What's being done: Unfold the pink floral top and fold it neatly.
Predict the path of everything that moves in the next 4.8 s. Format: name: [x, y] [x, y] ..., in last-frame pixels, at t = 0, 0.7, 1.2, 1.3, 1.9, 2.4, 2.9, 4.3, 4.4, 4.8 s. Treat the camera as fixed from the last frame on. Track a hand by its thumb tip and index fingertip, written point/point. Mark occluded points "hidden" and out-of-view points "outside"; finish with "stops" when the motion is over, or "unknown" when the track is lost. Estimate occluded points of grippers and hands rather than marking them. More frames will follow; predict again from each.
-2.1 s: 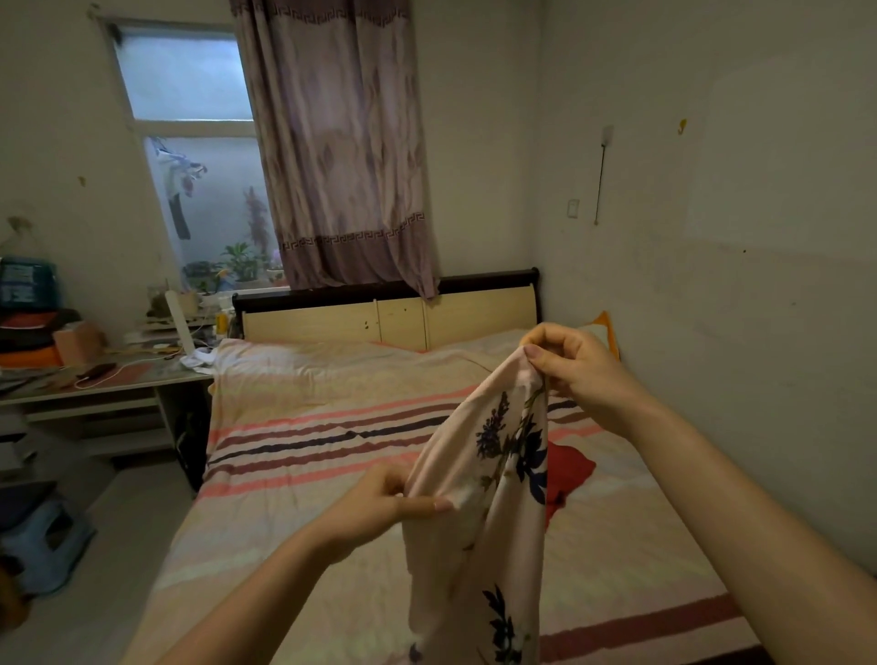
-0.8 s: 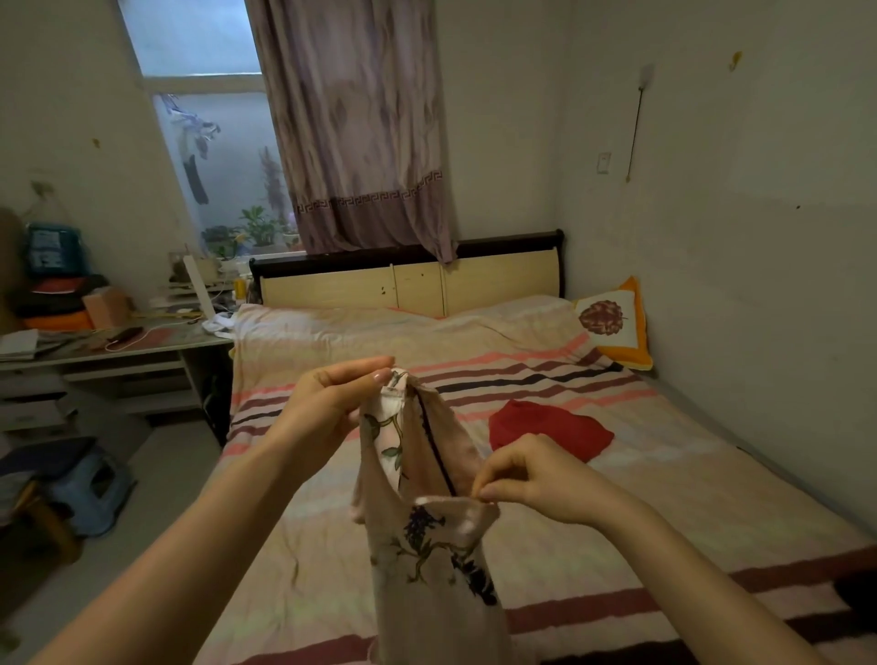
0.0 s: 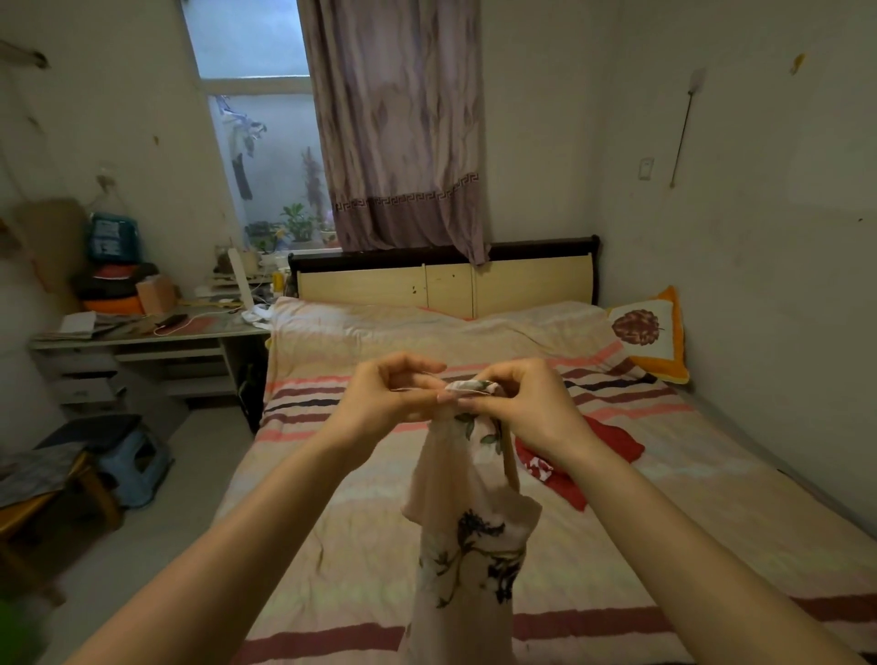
pink floral top: [466, 569] [486, 563] [487, 580] [489, 574] [476, 581] [507, 590] [520, 583] [444, 501] [439, 493] [429, 463]
left hand: [451, 393]/[448, 367] [479, 392]/[488, 399] [473, 423]/[471, 421] [465, 429]/[464, 440] [470, 448]/[476, 429] [475, 580]/[480, 534] [461, 533]/[469, 543] [278, 313]/[298, 307] [283, 291]/[294, 297] [232, 189]/[231, 194]
right hand: [453, 400]/[459, 390] [511, 439]/[506, 385] [472, 398]/[473, 396] [491, 392]/[484, 389] [477, 394]/[469, 394] [529, 369]/[508, 363] [574, 356]/[557, 360] [613, 246]/[596, 242] [618, 220]/[604, 223] [631, 120]/[624, 130]

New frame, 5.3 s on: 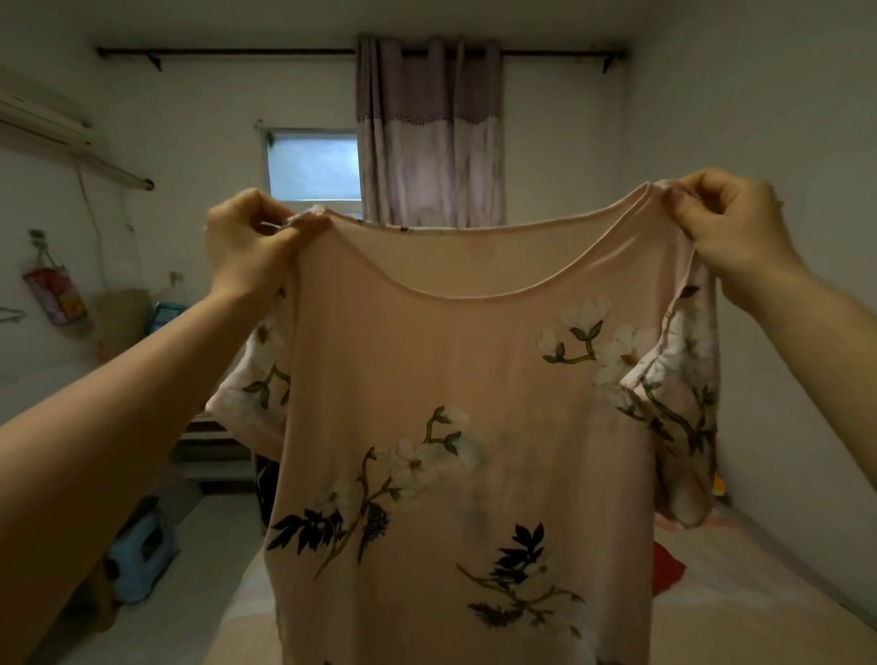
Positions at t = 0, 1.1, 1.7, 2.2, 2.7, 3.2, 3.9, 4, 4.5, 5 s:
pink floral top: [466, 507] outside outside outside outside outside outside outside outside outside
left hand: [325, 201]/[298, 217] [417, 504]/[398, 504] [651, 585]/[631, 567] [751, 641]/[745, 634] outside/[789, 658] outside/[764, 661] outside/[668, 656] outside/[668, 656] outside/[698, 650] outside
right hand: [662, 185]/[659, 202] [617, 526]/[618, 541] outside outside outside outside outside outside outside outside

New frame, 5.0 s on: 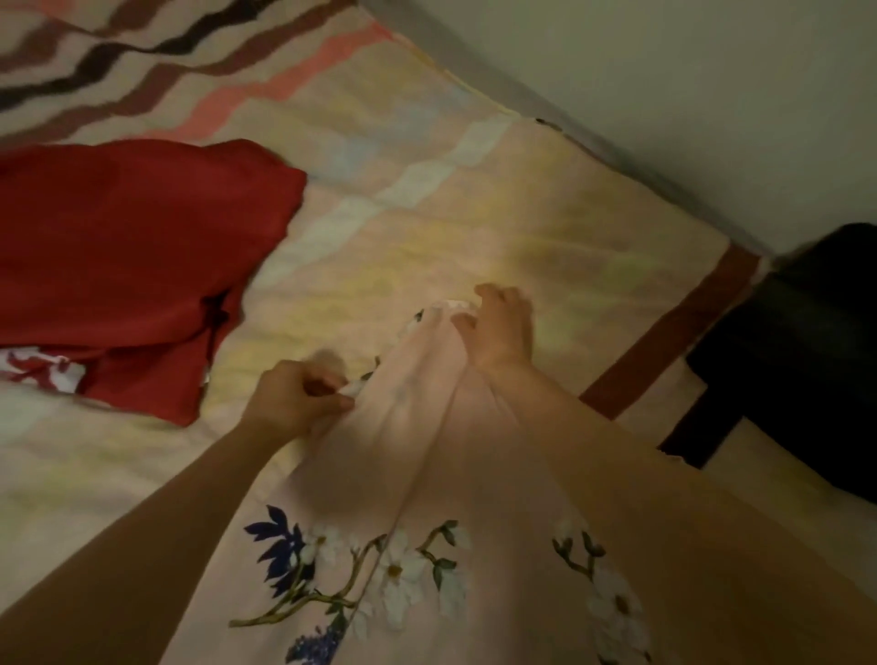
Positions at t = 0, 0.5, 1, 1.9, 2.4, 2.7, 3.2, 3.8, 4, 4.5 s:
pink floral top: [411, 590] [409, 566] [406, 550] [411, 528] [400, 600] [400, 600] [400, 600] outside outside outside
left hand: [353, 400]/[343, 385] [308, 308]/[294, 325] [310, 298]/[320, 275] [330, 274]/[340, 249] [312, 296]/[298, 267] [438, 473]/[440, 413] [579, 581]/[556, 480] outside outside outside
right hand: [462, 309]/[478, 291] [475, 303]/[481, 310] [488, 315]/[489, 311] [487, 319]/[496, 312] [497, 332]/[507, 304] [569, 471]/[580, 438] [656, 532]/[661, 478] outside outside/[816, 663] [677, 543]/[691, 502]

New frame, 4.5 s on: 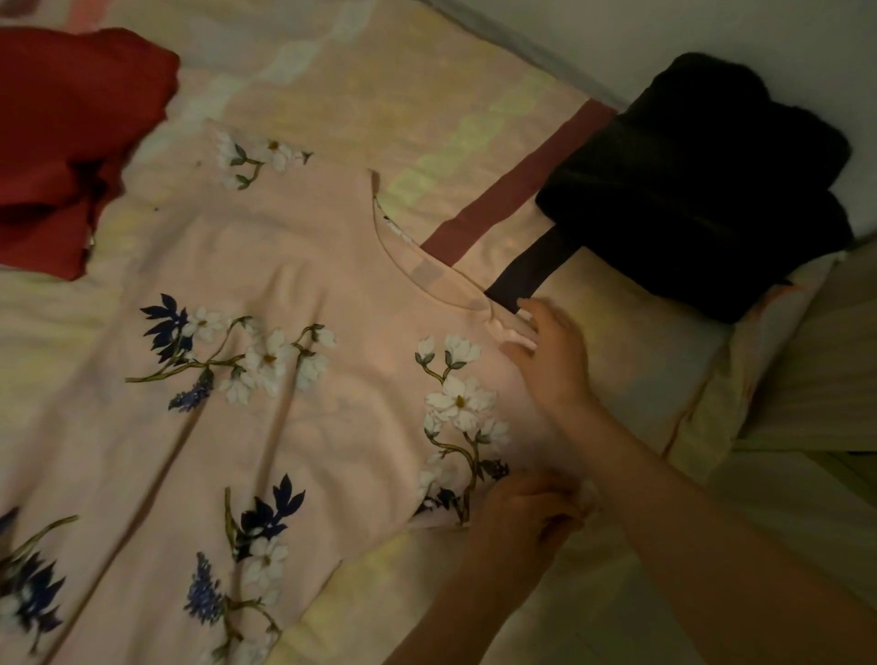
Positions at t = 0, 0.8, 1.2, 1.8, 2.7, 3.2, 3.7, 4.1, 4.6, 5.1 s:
pink floral top: [233, 446] [238, 447] [238, 460] [238, 460] [133, 531] [51, 543] [43, 551] [102, 521] [126, 496] [130, 494]
left hand: [583, 511]/[585, 511] [588, 506]/[592, 493] [375, 486]/[370, 431] [56, 659]/[63, 576] outside outside outside outside outside outside
right hand: [502, 341]/[517, 308] [549, 313]/[554, 315] [408, 418]/[404, 371] [294, 541]/[327, 474] outside outside outside outside outside outside

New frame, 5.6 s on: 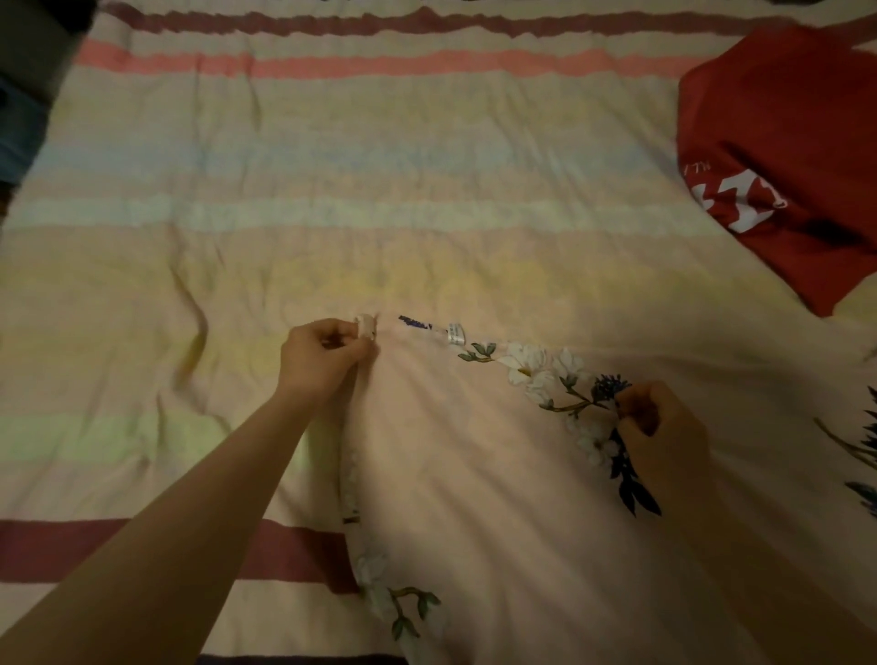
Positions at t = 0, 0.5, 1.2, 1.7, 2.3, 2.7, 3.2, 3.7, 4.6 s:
pink floral top: [761, 548] [749, 543] [726, 528] [743, 583] outside outside outside outside outside
left hand: [371, 345]/[364, 339] [349, 349]/[335, 312] [342, 287]/[338, 274] [404, 437]/[366, 387] outside outside outside outside outside
right hand: [623, 418]/[617, 401] [621, 420]/[612, 400] [615, 409]/[611, 387] [597, 548]/[601, 504] outside outside outside outside outside

